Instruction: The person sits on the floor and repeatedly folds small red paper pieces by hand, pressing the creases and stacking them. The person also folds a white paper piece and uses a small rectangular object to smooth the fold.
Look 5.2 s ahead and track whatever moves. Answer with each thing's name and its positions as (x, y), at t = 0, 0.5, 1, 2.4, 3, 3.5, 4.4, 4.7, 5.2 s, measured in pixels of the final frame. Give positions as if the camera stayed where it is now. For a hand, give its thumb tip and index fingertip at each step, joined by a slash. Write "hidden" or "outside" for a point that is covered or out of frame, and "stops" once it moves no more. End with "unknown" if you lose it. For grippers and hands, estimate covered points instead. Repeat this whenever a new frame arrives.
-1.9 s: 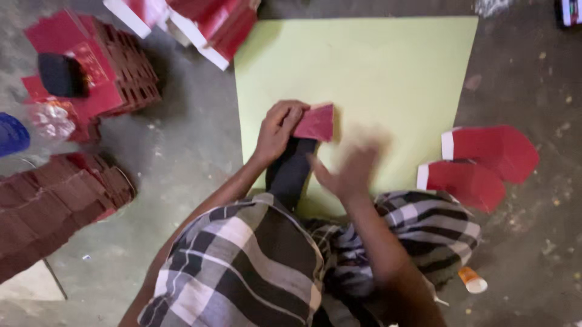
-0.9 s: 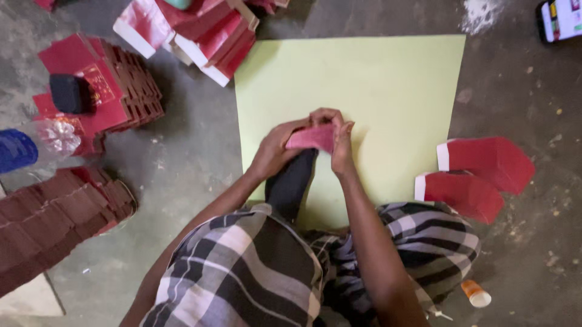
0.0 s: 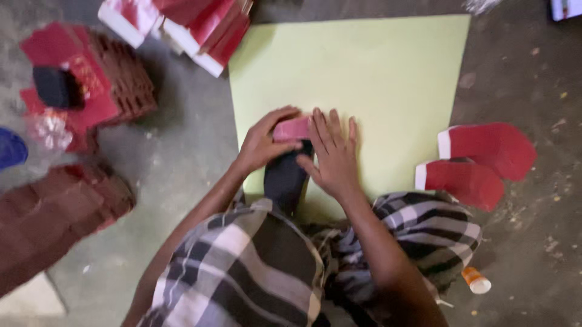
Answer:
stack of red paper pieces with white ends: (295, 129) (304, 135) (305, 136) (291, 137) (302, 144) (301, 142) (320, 153) (312, 168) (304, 140)
left hand: (292, 149)/(289, 119) (289, 128)/(293, 127) (289, 127)/(294, 128) (295, 150)/(292, 122) (284, 127)/(290, 128) (294, 152)/(292, 125) (306, 176)/(301, 123) (299, 178)/(311, 149) (295, 143)/(289, 127)
right hand: (301, 160)/(326, 121) (313, 154)/(341, 123) (341, 119)/(319, 113) (289, 168)/(309, 129) (328, 154)/(330, 115) (327, 154)/(324, 113) (328, 170)/(375, 132) (324, 177)/(360, 135) (319, 158)/(326, 137)

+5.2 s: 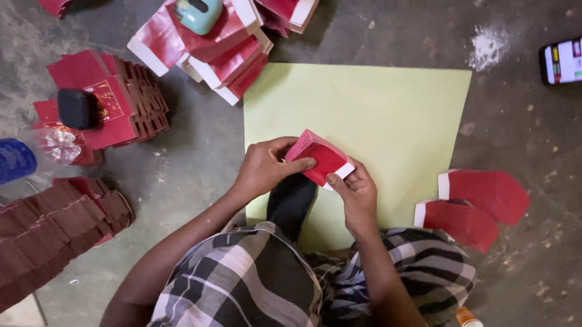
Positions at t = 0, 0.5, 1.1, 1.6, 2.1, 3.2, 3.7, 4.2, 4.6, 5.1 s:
stack of red paper pieces with white ends: (319, 159) outside hidden hidden hidden hidden hidden hidden hidden hidden
stack of red paper pieces with white ends: (486, 192) (486, 192) (486, 192) (486, 192) (486, 192) (501, 207) (494, 205) (396, 269) (318, 182) (318, 158)
left hand: (312, 162)/(307, 145) (308, 221)/(315, 207) (307, 221)/(317, 205) (306, 217)/(317, 200) (307, 217)/(319, 202) (432, 199)/(455, 193) (434, 209)/(458, 197) (358, 249)/(377, 212) (299, 186)/(306, 161) (301, 169)/(305, 136)
right hand: (332, 177)/(340, 157) outside outside unknown

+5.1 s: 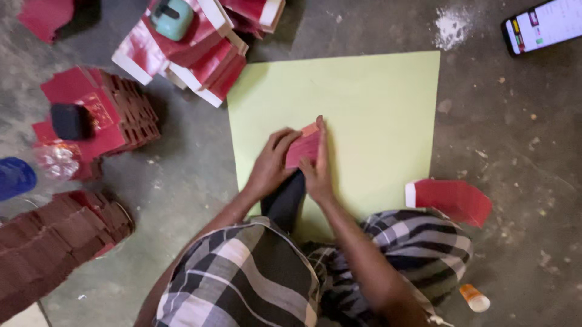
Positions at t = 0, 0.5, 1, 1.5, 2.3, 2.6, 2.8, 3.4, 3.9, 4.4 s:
stack of red paper pieces with white ends: (304, 148) (324, 177) (322, 172) (327, 157) (305, 152) (300, 143) (297, 156) (302, 152) (319, 148) (301, 135)
left hand: (292, 165)/(292, 134) (312, 180)/(322, 173) (301, 174)/(312, 171) (298, 176)/(305, 147) (285, 140)/(293, 138) (282, 143)/(287, 137) (284, 143)/(287, 135) (301, 169)/(293, 142) (318, 165)/(303, 153) (290, 145)/(280, 125)
right hand: (322, 148)/(330, 116) (321, 171)/(336, 143) (332, 162)/(357, 136) (361, 169)/(388, 148) (313, 164)/(333, 130) (305, 181)/(358, 163) (316, 163)/(332, 130) (331, 151)/(320, 120) (340, 121)/(317, 137) (304, 175)/(307, 147)

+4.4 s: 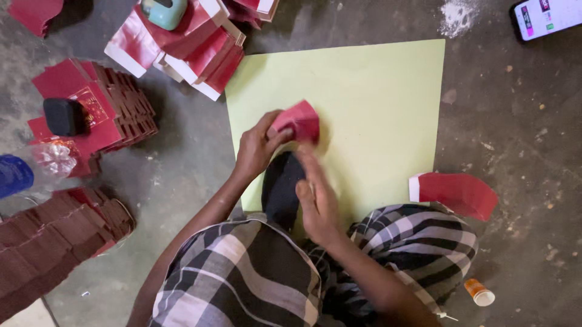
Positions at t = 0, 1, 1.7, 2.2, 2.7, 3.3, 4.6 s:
stack of red paper pieces with white ends: (297, 123) (299, 144) (293, 146) (295, 143) stops
left hand: (289, 133)/(279, 112) (284, 136)/(287, 136) (283, 130)/(285, 132) (286, 125)/(288, 128) (294, 124)/(293, 122) (298, 120)/(292, 125) (284, 127)/(287, 127)
right hand: (301, 165)/(305, 135) (330, 135)/(315, 115) (298, 158)/(313, 128) (296, 155)/(312, 126) (296, 155)/(309, 129) (292, 153)/(311, 128) (335, 141)/(344, 114)

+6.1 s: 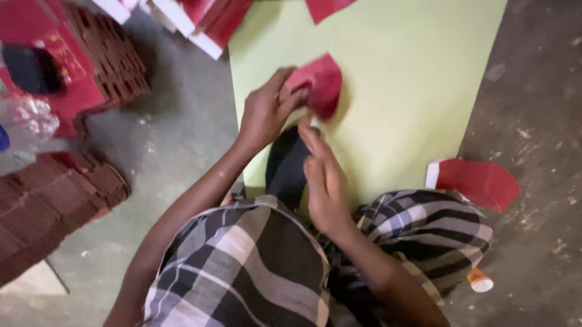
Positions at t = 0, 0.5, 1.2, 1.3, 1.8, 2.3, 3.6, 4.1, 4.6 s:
stack of red paper pieces with white ends: (317, 84) (316, 127) (317, 124) (317, 127) (336, 141) (356, 127) (365, 107) (362, 105) (388, 88)
left hand: (303, 98)/(294, 76) (299, 112)/(303, 112) (310, 138)/(307, 109) (309, 136)/(311, 105) (326, 155)/(327, 129) (348, 136)/(344, 113) unknown
right hand: (313, 155)/(323, 120) (352, 129)/(361, 96) (348, 140)/(345, 91) (344, 142)/(343, 91) (335, 169)/(359, 128) (365, 145)/(373, 116) (376, 120)/(379, 101) (379, 119)/(383, 101) (403, 95)/(402, 87)

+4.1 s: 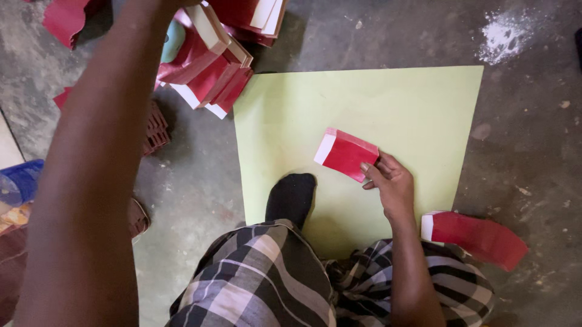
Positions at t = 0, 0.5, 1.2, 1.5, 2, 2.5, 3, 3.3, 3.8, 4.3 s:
stack of red paper pieces with white ends: (346, 154) (363, 142) outside outside outside stops
stack of red paper pieces with white ends: (475, 236) (475, 236) (475, 236) (475, 236) (475, 236) (475, 236) (475, 236) (486, 260) (472, 237) (378, 314)
right hand: (365, 167)/(371, 150) (382, 147)/(383, 140) outside outside outside (368, 41)/(390, 25) (512, 276)/(516, 273) (498, 268)/(499, 266) (446, 237)/(462, 227) (369, 279)/(394, 252)

